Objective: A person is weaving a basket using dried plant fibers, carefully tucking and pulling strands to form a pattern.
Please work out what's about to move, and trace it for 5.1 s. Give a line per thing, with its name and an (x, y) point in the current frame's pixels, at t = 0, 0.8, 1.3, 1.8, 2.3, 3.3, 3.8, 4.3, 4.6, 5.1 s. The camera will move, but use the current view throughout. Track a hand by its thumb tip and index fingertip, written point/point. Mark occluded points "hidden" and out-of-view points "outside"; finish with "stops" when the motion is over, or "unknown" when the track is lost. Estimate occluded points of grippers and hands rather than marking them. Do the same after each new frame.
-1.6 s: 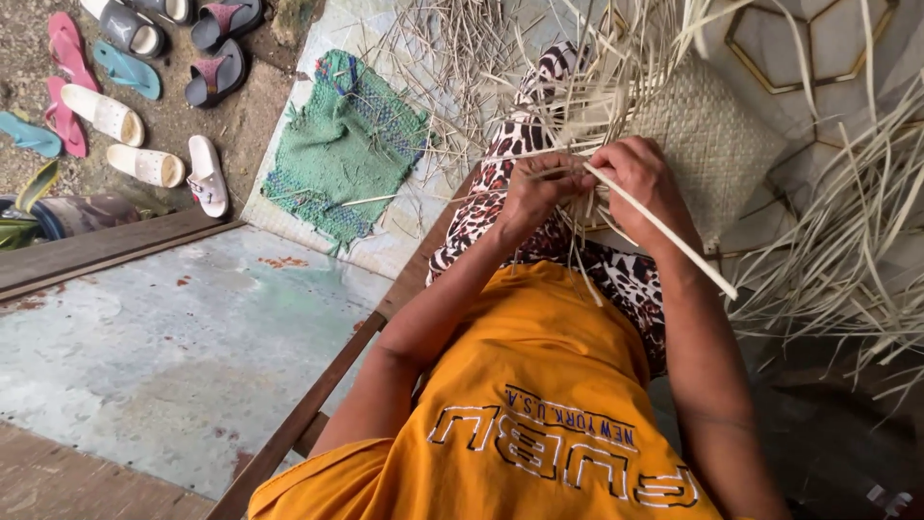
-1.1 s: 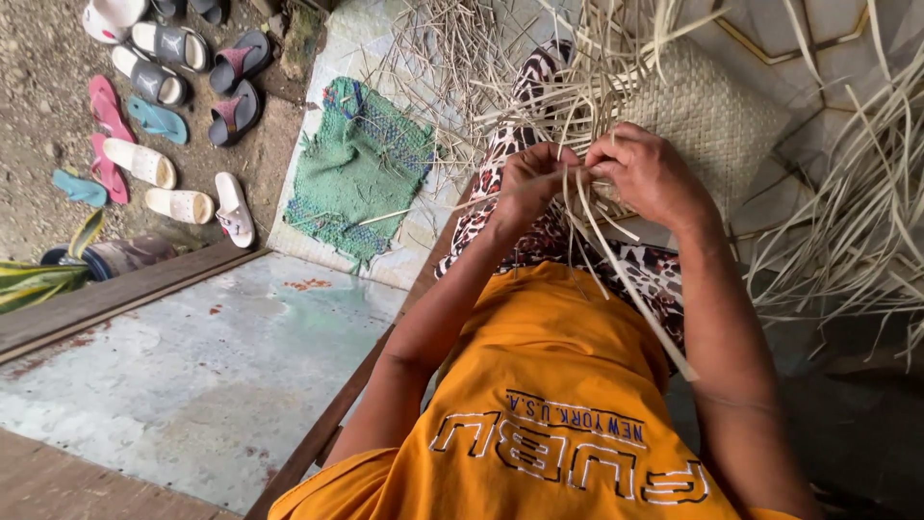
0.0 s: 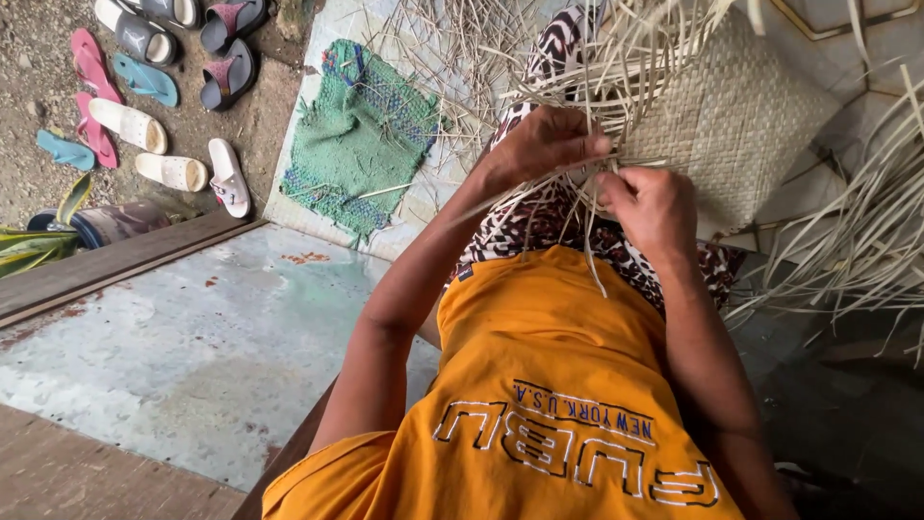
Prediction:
partly woven straw basket: (707, 123) (707, 113) (713, 128) (715, 127) (729, 117) (747, 114) (747, 112) (747, 116) (759, 106) (756, 100)
left hand: (603, 153)/(593, 155) (591, 162)/(599, 154) (621, 170)/(630, 156) (624, 167)/(633, 163) (632, 165)/(639, 161) (646, 159)/(651, 142) (646, 158)/(650, 147) (635, 148)/(636, 148) (634, 143)/(640, 140) (628, 144)/(629, 142)
right hand: (601, 176)/(605, 199) (610, 165)/(603, 179) (622, 190)/(624, 175) (637, 175)/(646, 156) (680, 121)/(683, 123) (662, 140)/(679, 145) (673, 146)/(692, 153) (810, 89)/(840, 68) (647, 139)/(654, 128) (627, 126)/(644, 123)

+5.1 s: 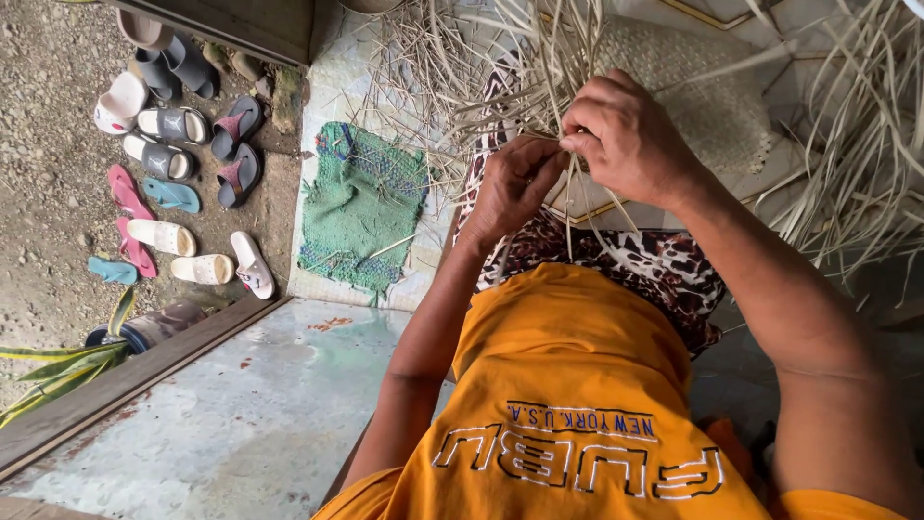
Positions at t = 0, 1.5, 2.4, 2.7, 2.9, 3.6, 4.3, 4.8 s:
partly woven straw basket: (667, 95) (667, 97) (670, 100) (679, 94) (676, 99) (663, 106) (665, 99) (645, 102)
left hand: (563, 159)/(566, 156) (567, 158)/(574, 158) (573, 162)/(576, 165) (580, 165)/(582, 165) (575, 173)/(576, 173) (571, 172)/(575, 178) (573, 173)/(575, 177) (571, 168)/(573, 164)
right hand: (567, 143)/(580, 136) (580, 150)/(575, 153) (585, 168)/(585, 168) (589, 152)/(590, 154) (584, 148)/(589, 155) (595, 179)/(585, 146) (582, 173)/(581, 173) (578, 189)/(572, 188)

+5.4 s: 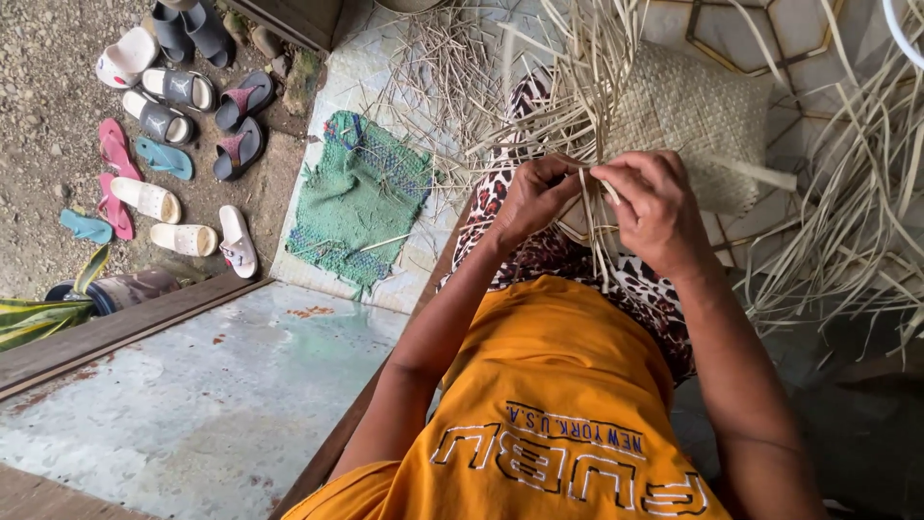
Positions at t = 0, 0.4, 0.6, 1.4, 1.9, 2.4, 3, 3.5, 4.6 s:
partly woven straw basket: (674, 127) (679, 129) (678, 130) (688, 139) (684, 141) (682, 137) (688, 137) (684, 137) (656, 135)
left hand: (589, 178)/(591, 183) (596, 171)/(589, 191) (598, 169)/(590, 189) (604, 173)/(601, 182) (599, 178)/(598, 188) (604, 179)/(602, 186) (612, 170)/(591, 198) (603, 166)/(593, 194) (585, 172)/(561, 199)
right hand: (609, 192)/(597, 174) (580, 196)/(590, 188) (565, 260)/(567, 245) (606, 162)/(608, 157) (609, 163)/(607, 157) (612, 158)/(613, 151) (593, 166)/(599, 162) (605, 163)/(612, 164) (595, 201)/(604, 203)

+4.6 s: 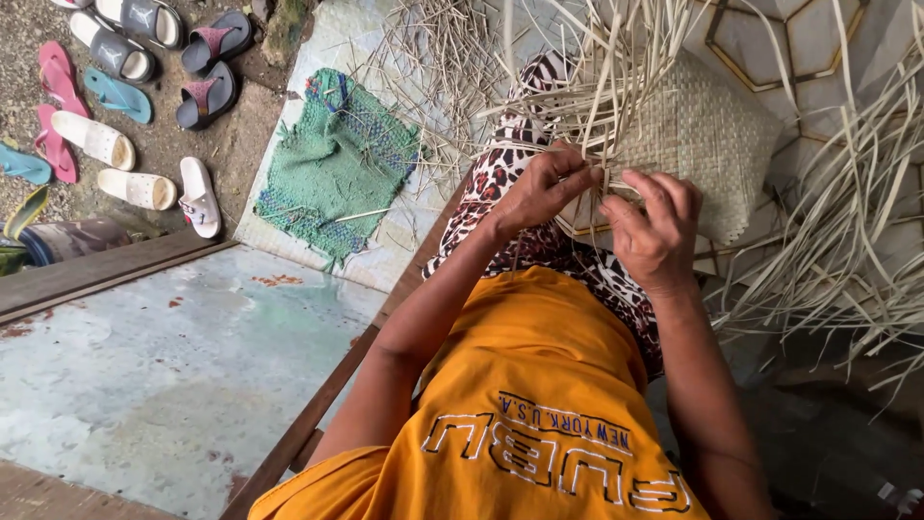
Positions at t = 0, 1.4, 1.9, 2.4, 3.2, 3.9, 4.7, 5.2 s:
partly woven straw basket: (679, 142) (694, 148) (686, 146) (701, 144) (674, 150) (661, 160) stops
left hand: (604, 171)/(575, 196) (598, 182)/(581, 197) (588, 184)/(572, 202) (622, 183)/(610, 196) (607, 190)/(609, 204) (611, 191)/(617, 192) (617, 201)/(624, 186) (605, 188)/(599, 195)
right hand: (604, 201)/(612, 203) (898, 137)/(899, 130) unknown

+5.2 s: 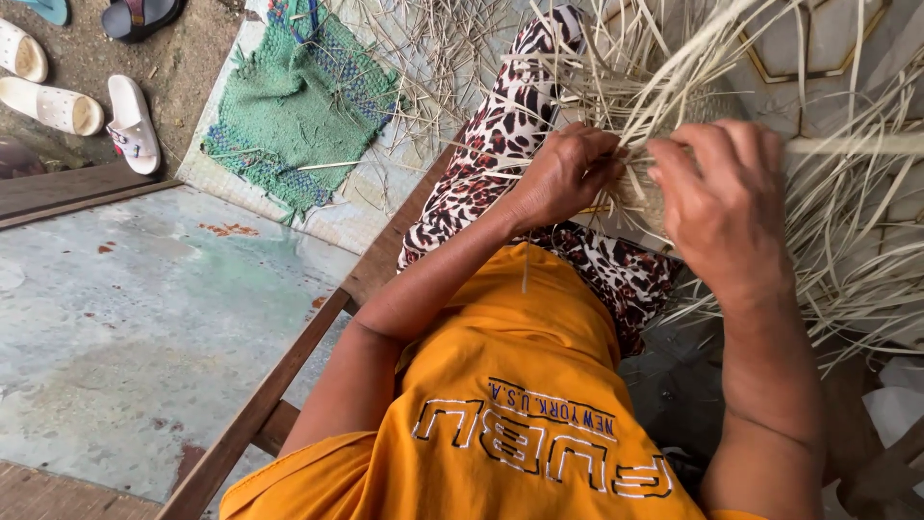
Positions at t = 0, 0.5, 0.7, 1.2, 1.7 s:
partly woven straw basket: (686, 144) (689, 146) (695, 150) (703, 149) (707, 150)
right hand: (649, 159)/(660, 145) (633, 174)/(645, 150) (630, 168)/(648, 150) (666, 141)/(660, 134) (640, 168)/(646, 151)

